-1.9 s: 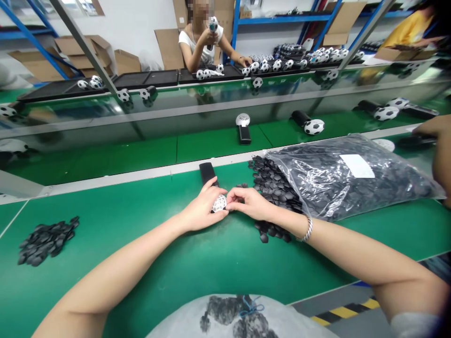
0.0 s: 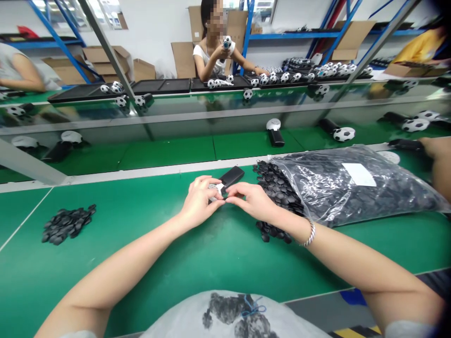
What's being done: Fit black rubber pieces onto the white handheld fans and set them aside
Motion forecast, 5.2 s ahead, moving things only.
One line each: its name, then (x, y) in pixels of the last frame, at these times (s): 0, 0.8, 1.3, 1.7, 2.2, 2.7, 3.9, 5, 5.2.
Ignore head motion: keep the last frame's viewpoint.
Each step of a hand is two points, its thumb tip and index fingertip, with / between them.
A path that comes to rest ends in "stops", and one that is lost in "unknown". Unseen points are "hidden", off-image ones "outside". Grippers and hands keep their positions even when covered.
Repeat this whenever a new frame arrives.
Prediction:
white soccer-ball fan with black handle: (222, 187) (219, 188) (212, 188) (214, 178) (176, 135) stops
white soccer-ball fan with black handle: (66, 144) (66, 144) (66, 144) (66, 144) (66, 144) hidden (208, 192) (217, 194) (215, 197)
left hand: (224, 202)/(221, 202) (219, 205)/(220, 187) (219, 203)/(222, 189) (213, 190)/(217, 176) (153, 132)/(142, 131) unknown
right hand: (228, 199)/(227, 199) (220, 200)/(222, 199) (220, 198)/(224, 200) (224, 192)/(224, 189) (257, 197)/(254, 191) (255, 190)/(255, 195) (218, 201)/(216, 196) (257, 187)/(255, 187) (248, 189)/(243, 188)

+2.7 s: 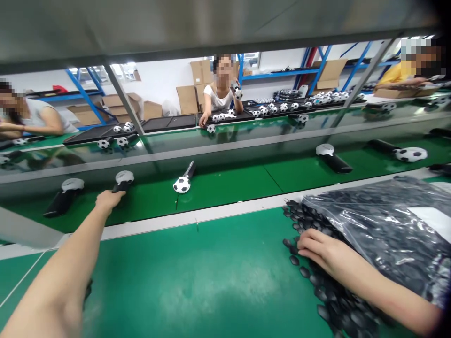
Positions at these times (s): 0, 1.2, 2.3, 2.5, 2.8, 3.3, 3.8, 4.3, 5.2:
white soccer-ball fan with black handle: hidden (267, 299) (295, 315) (294, 324) (281, 308) (277, 306) (274, 296) (284, 299) (279, 295)
right hand: (301, 250)/(300, 255) (259, 276)/(255, 267) (299, 241)/(294, 239) (293, 251)/(284, 247) (284, 295)/(275, 294) (274, 296)/(267, 267) (269, 290)/(261, 264) unknown

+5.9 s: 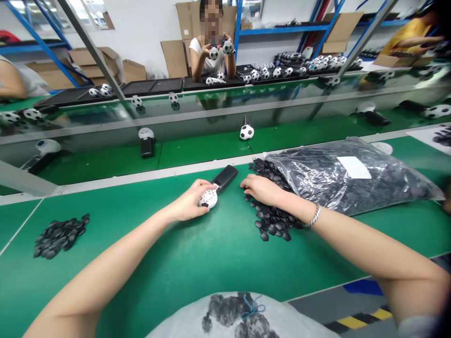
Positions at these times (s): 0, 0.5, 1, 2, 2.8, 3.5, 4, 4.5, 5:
white soccer-ball fan with black handle: (212, 192) (211, 196) (211, 194) (208, 142) (253, 138) stops
white soccer-ball fan with black handle: (147, 141) (147, 141) (147, 141) (147, 141) (194, 161) (210, 198) (216, 205) (208, 202) (214, 198)
left hand: (207, 210)/(218, 189) (205, 209)/(219, 190) (212, 210)/(218, 189) (210, 149)/(206, 143) (187, 185)/(186, 166) (207, 205)/(213, 179) (207, 212)/(217, 185) (221, 209)/(219, 184) (220, 206)/(220, 186)
right hand: (246, 191)/(243, 190) (225, 199)/(220, 196) (219, 202)/(218, 203) (242, 187)/(239, 180) (255, 195)/(255, 197) (265, 196)/(265, 197) (246, 199)/(240, 197) (225, 204)/(224, 204) (225, 200)/(228, 192)

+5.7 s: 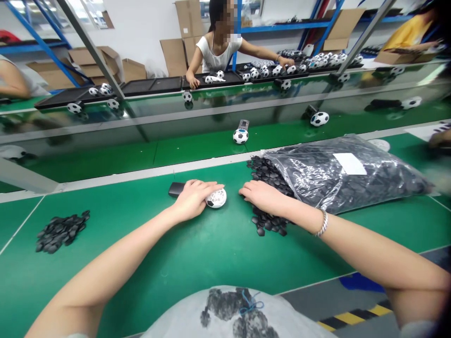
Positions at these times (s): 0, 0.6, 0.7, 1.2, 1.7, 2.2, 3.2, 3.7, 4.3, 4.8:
left hand: (201, 199)/(223, 187) (204, 204)/(217, 187) (209, 209)/(218, 187) (225, 211)/(219, 188) (221, 207)/(221, 188) (223, 211)/(221, 189) (224, 208)/(219, 189) (217, 214)/(219, 190) stops
right hand: (246, 197)/(245, 197) (228, 203)/(223, 201) (227, 203)/(224, 203) (221, 205)/(219, 198) (220, 204)/(217, 190) (219, 208)/(216, 190) (251, 189)/(253, 190) (238, 196)/(237, 196) (218, 207)/(220, 205) (232, 197)/(235, 196)

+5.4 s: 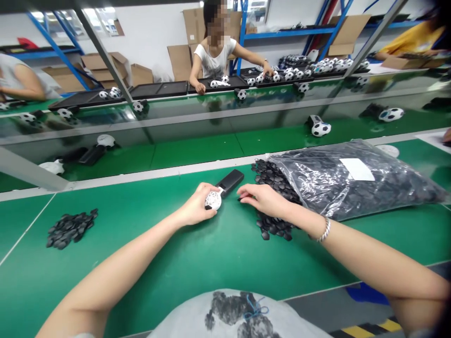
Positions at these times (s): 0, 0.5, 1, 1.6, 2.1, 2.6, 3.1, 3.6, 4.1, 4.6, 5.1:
white soccer-ball fan with black handle: (218, 194) (214, 194) (215, 192) (188, 143) stops
white soccer-ball fan with black handle: (99, 146) (99, 146) (99, 146) (99, 146) (139, 134) (206, 195) (209, 197) (212, 190) stops
left hand: (213, 211)/(220, 192) (222, 209)/(221, 194) (219, 207)/(221, 194) (177, 141)/(174, 141) (141, 153)/(133, 149) (199, 216)/(199, 195) (221, 208)/(219, 181) (222, 205)/(219, 182) (223, 205)/(219, 182) (222, 208)/(219, 182) (223, 205)/(220, 182)
right hand: (243, 198)/(237, 196) (222, 203)/(221, 203) (218, 205)/(220, 191) (266, 196)/(265, 186) unknown

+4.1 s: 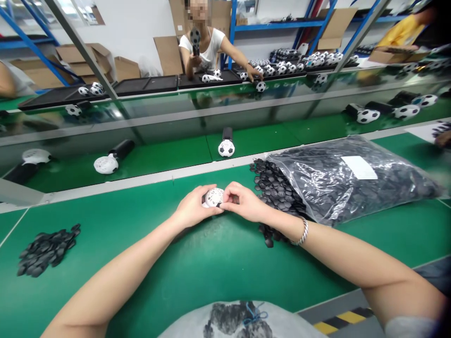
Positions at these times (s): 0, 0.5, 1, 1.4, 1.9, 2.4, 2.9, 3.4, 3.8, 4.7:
white soccer-ball fan with black handle: (212, 198) (213, 201) (211, 202) (215, 200) (222, 210) (216, 214) (212, 210) (213, 207) (216, 210) (209, 213)
left hand: (223, 212)/(217, 187) (222, 216)/(217, 186) (223, 212)/(218, 186) (222, 211)/(219, 188) (210, 212)/(227, 194) (201, 210)/(225, 196) (228, 222)/(223, 194) (226, 219)/(221, 195) (223, 222)/(224, 197) (209, 226)/(218, 198)
right hand: (222, 208)/(226, 204) (225, 208)/(224, 210) (221, 207)/(220, 202) (221, 206)/(218, 193) (261, 189)/(257, 190) (242, 208)/(237, 209) (224, 216)/(229, 214) (222, 214)/(229, 210) (232, 198)/(235, 195) (263, 184)/(262, 184)

